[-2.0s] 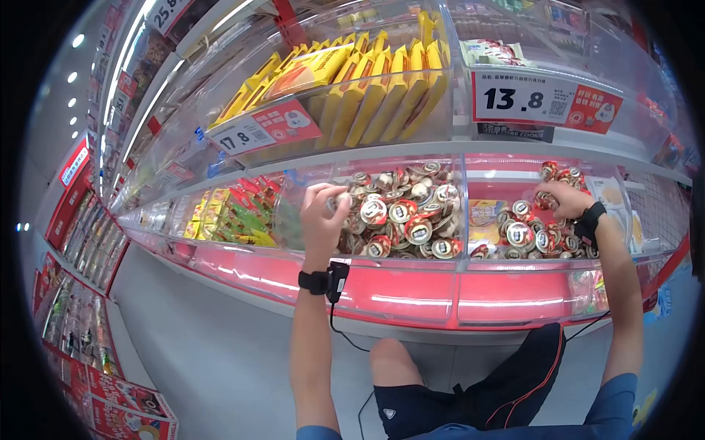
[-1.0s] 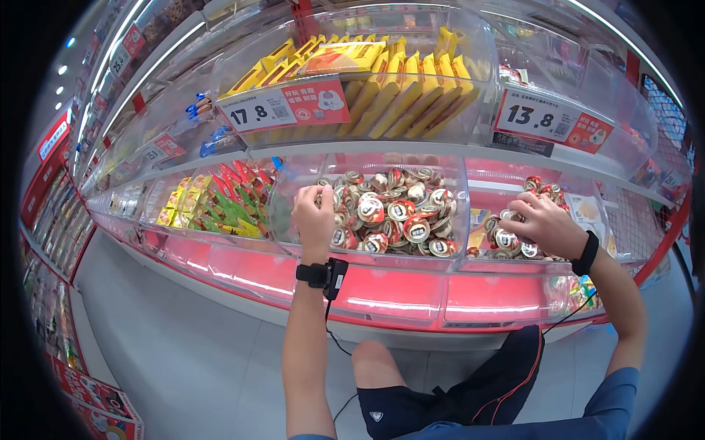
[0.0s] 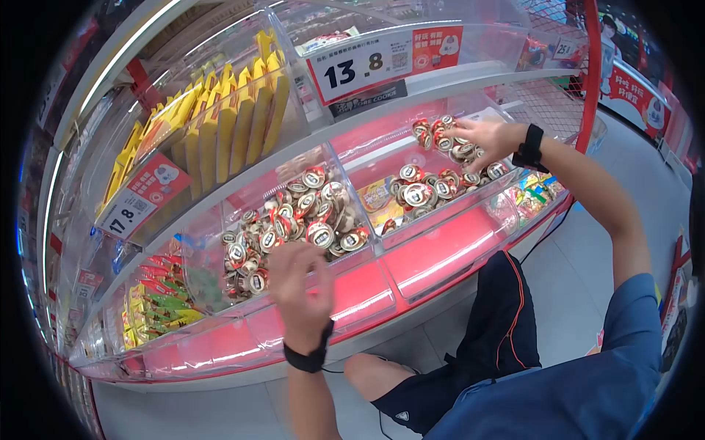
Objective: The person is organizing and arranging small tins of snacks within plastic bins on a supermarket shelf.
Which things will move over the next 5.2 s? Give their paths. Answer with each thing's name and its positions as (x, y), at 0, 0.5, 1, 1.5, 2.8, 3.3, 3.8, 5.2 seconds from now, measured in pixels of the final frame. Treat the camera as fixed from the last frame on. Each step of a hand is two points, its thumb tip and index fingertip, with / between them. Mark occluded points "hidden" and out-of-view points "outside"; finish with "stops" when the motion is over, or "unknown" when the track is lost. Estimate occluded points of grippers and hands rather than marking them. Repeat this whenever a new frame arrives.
handful of small red-and-white snack tins: (415, 195) (410, 184) (409, 188) (404, 184) (270, 225) (246, 239) hidden hidden
handful of small red-and-white snack tins: (433, 133) (433, 133) (427, 136) (425, 145) (426, 143) (426, 139) (421, 121) hidden
left hand: (317, 261)/(315, 255) (444, 201)/(422, 175) (424, 190)/(418, 187) (412, 202)/(411, 185) (300, 229)/(278, 215) (259, 236)/(245, 229) (243, 238)/(241, 242) (246, 234)/(246, 237)
right hand: (474, 173)/(446, 131) (462, 175)/(433, 144) (432, 157)/(416, 128) (434, 159)/(421, 139) (435, 159)/(423, 137) (435, 155)/(424, 136) (432, 129)/(421, 119) (425, 179)/(392, 157)

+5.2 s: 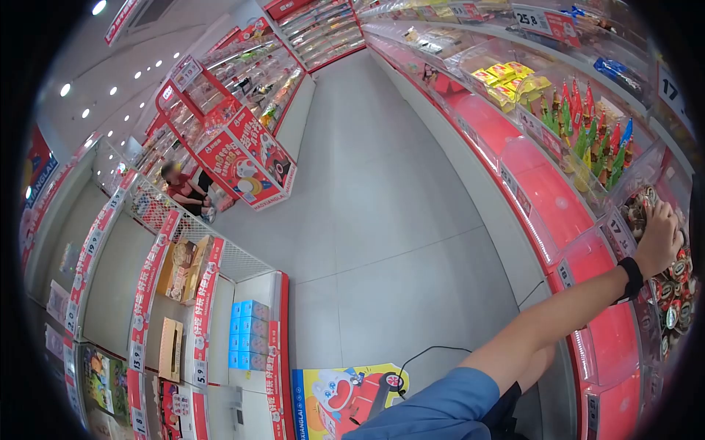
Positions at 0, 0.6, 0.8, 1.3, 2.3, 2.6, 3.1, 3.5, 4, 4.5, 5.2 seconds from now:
left hand: (673, 232)/(670, 230) (672, 232)/(667, 233) (672, 232)/(669, 229) (676, 236)/(672, 231) (676, 234)/(674, 234) (676, 242)/(674, 245) (679, 299)/(678, 302) unknown

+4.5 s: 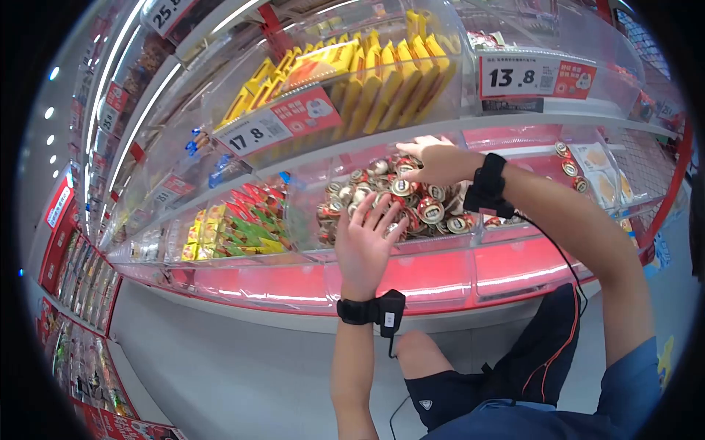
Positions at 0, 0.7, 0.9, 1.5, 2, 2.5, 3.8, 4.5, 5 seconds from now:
handful of small red-and-white snack tins: hidden (519, 203) (519, 203) (499, 189) (516, 165) hidden hidden hidden hidden
handful of small red-and-white snack tins: hidden hidden hidden hidden hidden hidden (537, 205) (536, 188) (544, 187)
left hand: (342, 207)/(373, 194) (425, 225)/(431, 215) (395, 228)/(402, 220) (402, 222)/(408, 221) (391, 220)/(398, 217) (412, 222)/(413, 217) (536, 227)/(511, 192) (528, 229)/(517, 218) (517, 221)/(512, 204)
right hand: (404, 181)/(400, 146) (546, 221)/(499, 195) (528, 223)/(487, 204) (512, 211)/(500, 206) (520, 184)/(508, 179) (430, 194)/(409, 159) (550, 226)/(521, 189) (551, 199)/(524, 181) (556, 192)/(532, 171)

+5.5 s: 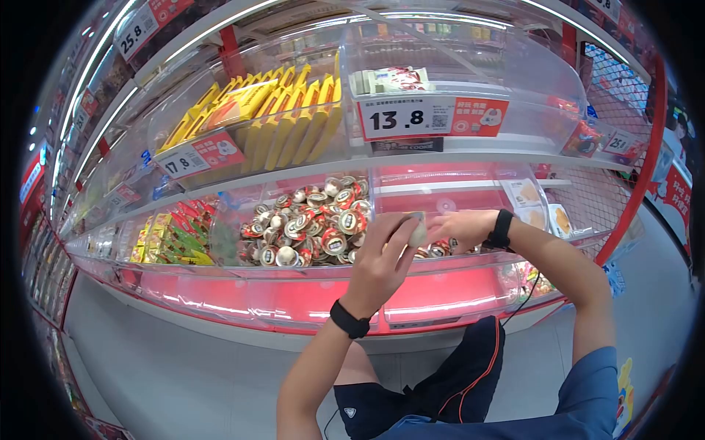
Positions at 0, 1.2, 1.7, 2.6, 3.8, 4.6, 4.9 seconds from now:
handful of small red-and-white snack tins: (413, 233) (286, 255) stops
handful of small red-and-white snack tins: (449, 239) (378, 212) hidden hidden hidden hidden hidden
handful of small red-and-white snack tins: hidden hidden (501, 234) (477, 239) (310, 188) (328, 185) hidden
handful of small red-and-white snack tins: hidden hidden (461, 244) (445, 247) hidden (428, 228) (314, 247)
left hand: (411, 244)/(411, 219) (259, 256)/(261, 249) (340, 255)/(350, 247) (450, 252)/(442, 249) (449, 240)/(454, 237) (443, 227)/(437, 217) (335, 239)/(331, 225)
right hand: (453, 255)/(420, 247) (385, 247)/(364, 232) (455, 209)/(445, 185) (489, 259)/(467, 234) (332, 216)/(296, 203) (491, 249)/(484, 214) (491, 253)/(488, 232)

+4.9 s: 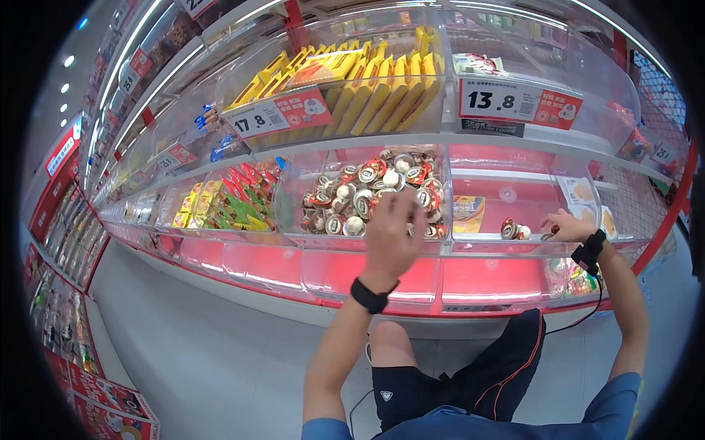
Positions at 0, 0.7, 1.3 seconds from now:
handful of small red-and-white snack tins: (401, 214) (315, 202) hidden
left hand: (421, 209)/(418, 195) (320, 201)/(312, 184) (457, 212)/(495, 216)
right hand: (546, 244)/(544, 224) (552, 228)/(552, 221) (480, 257)/(477, 240)

